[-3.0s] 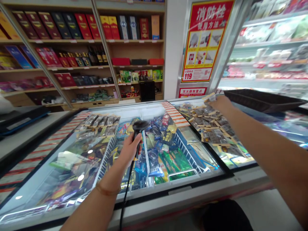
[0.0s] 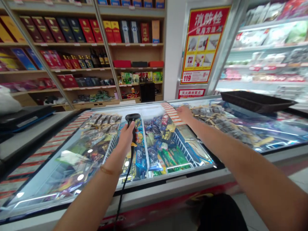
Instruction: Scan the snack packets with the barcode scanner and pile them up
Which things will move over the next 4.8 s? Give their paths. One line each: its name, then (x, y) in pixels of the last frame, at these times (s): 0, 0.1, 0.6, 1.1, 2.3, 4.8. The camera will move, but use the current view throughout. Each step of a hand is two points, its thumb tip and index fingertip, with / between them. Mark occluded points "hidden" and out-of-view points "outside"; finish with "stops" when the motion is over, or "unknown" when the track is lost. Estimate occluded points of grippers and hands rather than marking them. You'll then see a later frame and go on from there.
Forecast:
black corded barcode scanner: (132, 120) (141, 120) (144, 124) (147, 126) (152, 128) (145, 125)
clear snack packet with tan edges: hidden hidden hidden (163, 111) (155, 117) hidden
left hand: (136, 120)/(134, 127) (145, 121)/(142, 128) (148, 128)/(145, 134) (151, 131)/(147, 135) (154, 134)/(150, 139) (149, 126)/(146, 133)
right hand: (183, 111)/(182, 110) (191, 110)/(194, 108) (199, 114)/(212, 111) (160, 111)/(161, 112) (155, 115)/(155, 116) (178, 107)/(181, 109)

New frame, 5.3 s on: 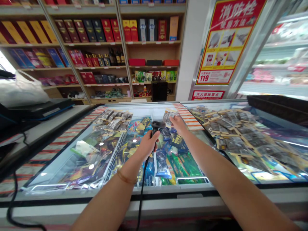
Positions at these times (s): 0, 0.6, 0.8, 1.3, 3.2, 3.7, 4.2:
black corded barcode scanner: (157, 127) (166, 130) (166, 130) (162, 129) (157, 127) (152, 127) (154, 128)
clear snack packet with tan edges: hidden hidden hidden hidden hidden (212, 108) (160, 118)
left hand: (162, 131)/(157, 136) (170, 138)/(164, 141) (171, 138)/(165, 142) (167, 135)/(162, 139) (161, 134)/(156, 137) (157, 132)/(153, 137) (157, 133)/(153, 138)
right hand: (167, 117)/(168, 119) (169, 115)/(168, 118) (168, 115)/(168, 118) (169, 117)/(170, 120) (215, 119)/(224, 118) (205, 108)/(209, 111) (160, 117)/(161, 119)

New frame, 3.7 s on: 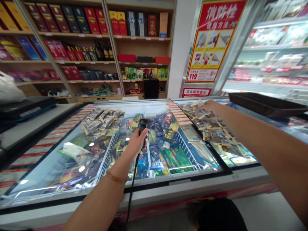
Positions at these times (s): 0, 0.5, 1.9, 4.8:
black corded barcode scanner: (145, 124) (146, 125) (150, 127) (150, 125)
clear snack packet with tan edges: (199, 105) (152, 116) (154, 115) hidden
right hand: (193, 104)/(197, 107) (152, 114)/(153, 116) (154, 113)/(154, 116) (186, 108)/(184, 110)

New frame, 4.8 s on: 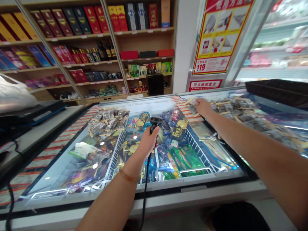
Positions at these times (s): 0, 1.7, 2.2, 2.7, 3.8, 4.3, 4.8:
black corded barcode scanner: (156, 123) (164, 124) (166, 124) (162, 124) (71, 137) (147, 119) (147, 123)
clear snack packet with tan edges: (192, 106) (169, 111) (169, 111) (170, 111) hidden hidden hidden
left hand: (160, 126)/(157, 132) (167, 130)/(162, 136) (170, 132)/(165, 137) (167, 129)/(161, 134) (80, 137)/(80, 145) (152, 120)/(149, 128) (153, 128)/(149, 133)
right hand: (196, 103)/(193, 105) (169, 106)/(170, 108) unknown

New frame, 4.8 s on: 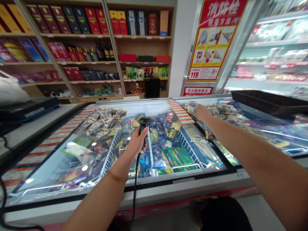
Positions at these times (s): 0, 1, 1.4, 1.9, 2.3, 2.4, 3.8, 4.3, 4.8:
black corded barcode scanner: (145, 123) (153, 125) (155, 126) (155, 126) (154, 125) (145, 123) (142, 118) (154, 121) (148, 122)
clear snack packet with tan edges: (193, 109) (161, 113) (158, 113) (158, 113) (159, 114) (158, 115) hidden hidden hidden
clear snack packet with tan edges: hidden hidden hidden hidden hidden hidden hidden (215, 130) (189, 122)
left hand: (150, 127)/(146, 132) (157, 131)/(152, 136) (158, 132)/(153, 137) (159, 132)/(154, 137) (157, 132)/(152, 136) (150, 126)/(146, 132) (148, 119)/(144, 125) (160, 128)/(154, 131) (155, 125)/(151, 130)
right hand: (193, 111)/(195, 108) (160, 112)/(163, 112) (159, 112)/(161, 113) (159, 112)/(160, 112) (159, 112)/(160, 114) (157, 113)/(160, 115) unknown

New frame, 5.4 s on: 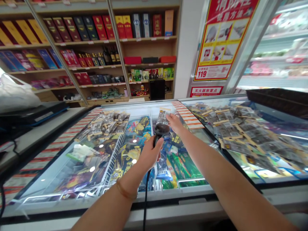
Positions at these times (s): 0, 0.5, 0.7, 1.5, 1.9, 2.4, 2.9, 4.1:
black corded barcode scanner: (161, 131) (161, 130) (161, 131) (55, 137) (92, 129) (148, 123) (150, 127) (162, 132)
clear snack packet with tan edges: (164, 117) (164, 116) (164, 116) (109, 119) hidden hidden hidden hidden
clear snack packet with tan edges: hidden hidden hidden hidden hidden hidden (217, 121) (164, 117)
left hand: (165, 138)/(161, 143) (164, 138)/(160, 145) (165, 137)/(160, 143) (64, 137)/(67, 145) (98, 128)/(99, 136) (153, 125)/(151, 132) (156, 132)/(152, 137) (167, 141)/(162, 144)
right hand: (164, 113)/(164, 116) (164, 112)/(164, 116) (165, 113)/(165, 117) (109, 114)/(111, 113) (141, 117)/(142, 114) (209, 122)/(212, 122) (219, 127)/(224, 122) (164, 115)/(163, 115)

